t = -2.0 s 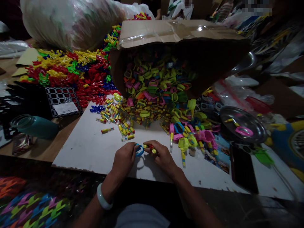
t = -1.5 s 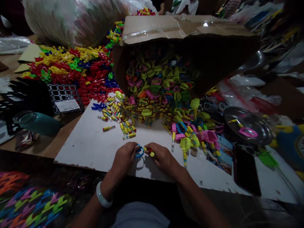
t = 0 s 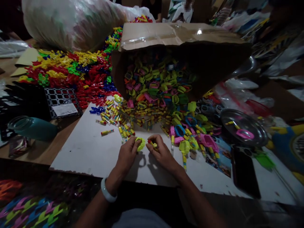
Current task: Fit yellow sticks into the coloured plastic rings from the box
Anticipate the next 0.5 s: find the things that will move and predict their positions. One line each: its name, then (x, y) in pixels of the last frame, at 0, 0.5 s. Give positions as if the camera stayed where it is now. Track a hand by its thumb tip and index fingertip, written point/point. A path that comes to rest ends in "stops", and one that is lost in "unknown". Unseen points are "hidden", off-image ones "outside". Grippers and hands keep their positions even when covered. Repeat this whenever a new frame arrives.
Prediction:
lime green plastic ring: (141, 144) (141, 152)
yellow stick: (153, 145) (155, 152)
left hand: (140, 140)/(140, 144) (140, 148)/(138, 154)
right hand: (146, 145)/(147, 141) (149, 150)/(145, 147)

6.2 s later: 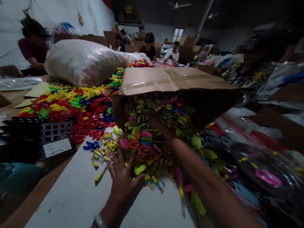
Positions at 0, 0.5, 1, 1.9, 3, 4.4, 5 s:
pink plastic ring: hidden hidden (140, 183) outside outside (193, 167) (193, 167)
yellow stick: hidden hidden hidden (161, 227) (150, 226) hidden hidden
left hand: (140, 171)/(132, 154) (138, 171)/(124, 153) (130, 192)/(133, 182) outside/(142, 205) (135, 217)/(136, 220) (141, 191)/(140, 177) (147, 196)/(148, 184)

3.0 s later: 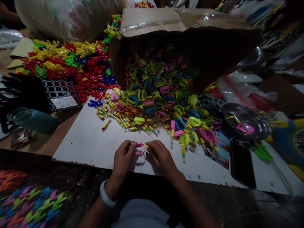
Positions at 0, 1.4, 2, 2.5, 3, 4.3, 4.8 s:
pink plastic ring: (140, 149) (188, 110) stops
pink plastic ring: hidden hidden hidden (142, 137) (139, 142) (141, 149) (141, 157)
yellow stick: hidden hidden hidden (152, 129) (151, 131) (147, 146) (147, 155)
left hand: (137, 142)/(137, 146) (141, 129)/(140, 123) (146, 134)/(147, 128) (142, 133)/(143, 132) (138, 137)/(139, 136) (141, 144)/(142, 146) (144, 150)/(143, 155)
right hand: (150, 150)/(145, 145) (147, 130)/(143, 129) (168, 117)/(168, 111) (154, 129)/(151, 128) (155, 134)/(153, 130) (150, 148)/(145, 143) (147, 154)/(147, 156)

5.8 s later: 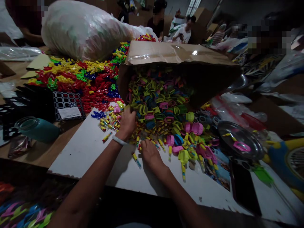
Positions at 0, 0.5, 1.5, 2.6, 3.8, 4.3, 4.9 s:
blue plastic ring: hidden (141, 135) (156, 139) (143, 167) (190, 155) stops
lime green plastic ring: hidden hidden hidden (143, 134) (142, 153) (142, 157) (142, 157)
yellow stick: hidden (147, 138) (168, 141) (150, 167) hidden hidden hidden
left hand: (134, 118)/(137, 112) (137, 140)/(140, 134) (151, 132)/(153, 126) (144, 159)/(143, 166) (141, 144)/(143, 151) (142, 151)/(142, 152) (141, 151)/(141, 153)
right hand: (145, 149)/(141, 147) (144, 138)/(144, 131) (160, 138)/(157, 136) (149, 169)/(148, 163) (147, 156)/(146, 155) (151, 157)/(146, 151) (150, 158)/(146, 152)

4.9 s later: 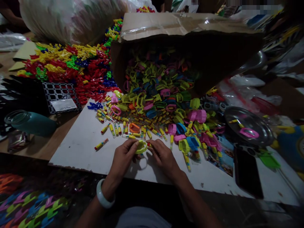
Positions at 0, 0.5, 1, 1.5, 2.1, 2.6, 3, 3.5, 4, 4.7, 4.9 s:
lime green plastic ring: (141, 148) (140, 151) (143, 156) (205, 160) stops
orange plastic ring: (134, 128) (134, 128) (134, 128) (136, 129) (142, 137) (140, 146) (142, 147) (142, 150) (144, 157) (205, 141) (205, 141)
yellow stick: (149, 146) (148, 151) (150, 157) (169, 164) (205, 177) stops
yellow stick: hidden hidden hidden hidden (149, 140) (146, 143) (146, 142) (146, 146) (150, 157) hidden hidden
left hand: (140, 142)/(141, 143) (140, 144)/(140, 146) (143, 145)/(141, 156) (135, 126)/(136, 124) (138, 134)/(141, 136) (138, 140)/(140, 144) (142, 142)/(143, 146) (142, 143)/(139, 152) (143, 144)/(140, 156) (130, 148)/(129, 149) (134, 148)/(137, 147)
right hand: (150, 148)/(145, 142) (149, 152)/(145, 145) (151, 155)/(152, 158) (146, 128)/(148, 129) (146, 142)/(142, 139) (148, 147)/(143, 141) (149, 145)/(142, 138) (150, 147)/(143, 143) (152, 154)/(151, 153) (137, 145)/(139, 147) (137, 141)/(138, 143)

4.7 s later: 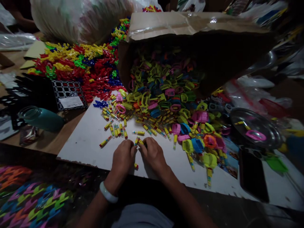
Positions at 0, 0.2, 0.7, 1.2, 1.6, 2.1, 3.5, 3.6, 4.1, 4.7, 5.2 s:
blue plastic ring: (155, 113) (155, 113) (154, 113) (150, 133) (141, 140) (143, 148) (195, 118) stops
lime green plastic ring: hidden hidden hidden hidden (132, 125) (132, 125) (131, 121) (133, 121) (145, 137) (144, 144) (144, 147)
yellow stick: (141, 142) (142, 137) (152, 121) (157, 132) (155, 143) (151, 145) hidden hidden hidden hidden hidden
yellow stick: hidden hidden hidden hidden hidden hidden hidden (141, 135) (155, 140) (153, 141) (152, 146)
left hand: (134, 146)/(133, 146) (138, 146)/(140, 145) (138, 139)/(140, 138) (147, 136)/(145, 128) (139, 139)/(142, 137) (141, 144)/(142, 147) (134, 120)/(129, 125) (136, 122)/(131, 124) (144, 143)/(143, 141) (143, 142)/(144, 142) (142, 144)/(142, 147)
right hand: (141, 143)/(142, 145) (141, 139)/(142, 141) (154, 124)/(150, 118) (154, 136)/(150, 129) (148, 144)/(149, 139) (150, 149)/(147, 144) (136, 136)/(137, 132) (138, 136)/(140, 133) (149, 137)/(148, 135) (149, 142)/(149, 136) (151, 149)/(147, 142)

